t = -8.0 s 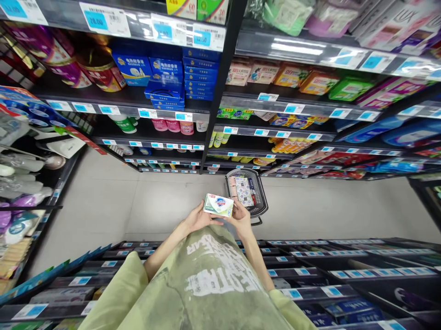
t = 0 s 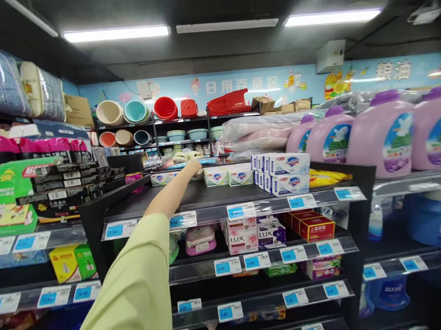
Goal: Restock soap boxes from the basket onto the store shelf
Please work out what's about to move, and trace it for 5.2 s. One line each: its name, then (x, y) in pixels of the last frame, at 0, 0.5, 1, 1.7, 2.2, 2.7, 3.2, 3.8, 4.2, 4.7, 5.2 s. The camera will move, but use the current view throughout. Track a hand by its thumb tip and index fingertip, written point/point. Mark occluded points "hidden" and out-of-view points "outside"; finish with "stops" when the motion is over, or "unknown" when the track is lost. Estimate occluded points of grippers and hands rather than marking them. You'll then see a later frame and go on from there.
white and green Safeguard soap box: hidden (191, 147) (325, 314) hidden hidden hidden hidden hidden hidden hidden hidden
left hand: (199, 178)/(200, 171) (190, 150)/(189, 143) (273, 306)/(318, 277) unknown

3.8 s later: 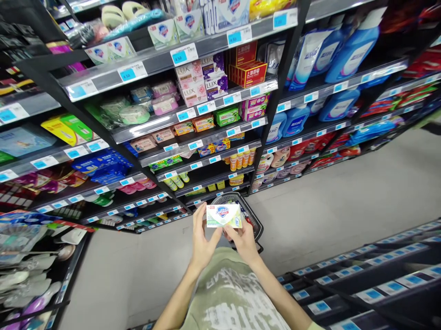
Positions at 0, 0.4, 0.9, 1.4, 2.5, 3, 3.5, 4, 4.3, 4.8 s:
white and green Safeguard soap box: (223, 215) (224, 220) (207, 222) (203, 223) (203, 222) (214, 228) (226, 223) (228, 223) (230, 223) (222, 220)
left hand: (219, 226)/(207, 205) (231, 234)/(208, 206) (189, 223)/(213, 212) (185, 224)/(213, 213) (183, 227)/(210, 213) (211, 235)/(208, 215) (236, 249)/(208, 222) (226, 237)/(205, 217) (225, 241)/(208, 219) (212, 229)/(208, 217)
right hand: (224, 224)/(223, 222) (222, 228)/(225, 227) (217, 234)/(227, 246) (216, 236)/(224, 247) (214, 235)/(224, 246) (217, 232)/(227, 242) (222, 234)/(221, 228) (228, 233)/(226, 219) (231, 231)/(227, 222) (222, 233)/(226, 237)

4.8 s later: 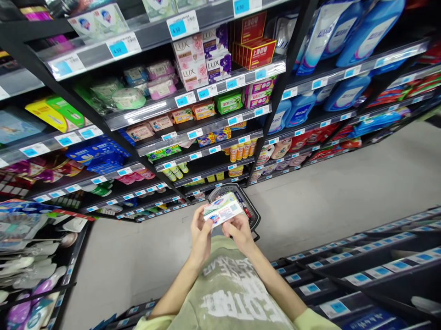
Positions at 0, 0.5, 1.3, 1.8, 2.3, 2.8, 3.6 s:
white and green Safeguard soap box: (223, 210) (220, 209) (220, 207) (231, 208) (233, 210) (231, 209) (233, 214)
left hand: (212, 219)/(208, 207) (210, 216)/(208, 210) (216, 219)/(204, 207) (220, 230)/(231, 228) (222, 230)/(234, 231) (220, 229)/(231, 229) (230, 242)/(239, 239)
right hand: (222, 223)/(226, 227) (219, 221)/(225, 228) (227, 212)/(222, 227) (234, 208)/(222, 208) (237, 209)/(225, 208) (235, 208)/(224, 207) (240, 203)/(224, 203)

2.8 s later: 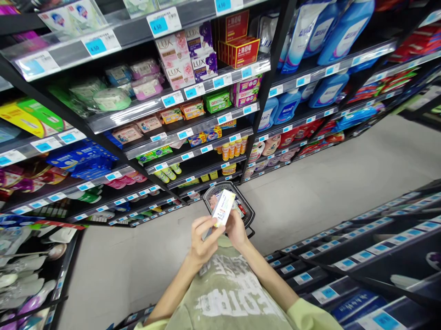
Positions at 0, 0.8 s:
left hand: (213, 229)/(223, 228) (223, 242)/(232, 237)

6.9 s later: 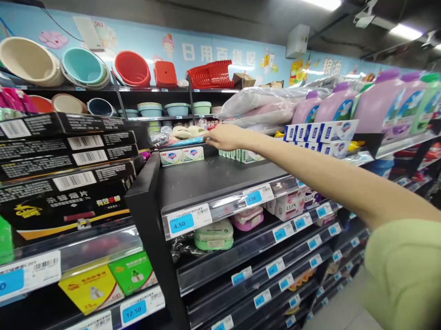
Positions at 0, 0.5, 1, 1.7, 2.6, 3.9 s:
right hand: (208, 143)/(204, 141) outside outside outside outside outside

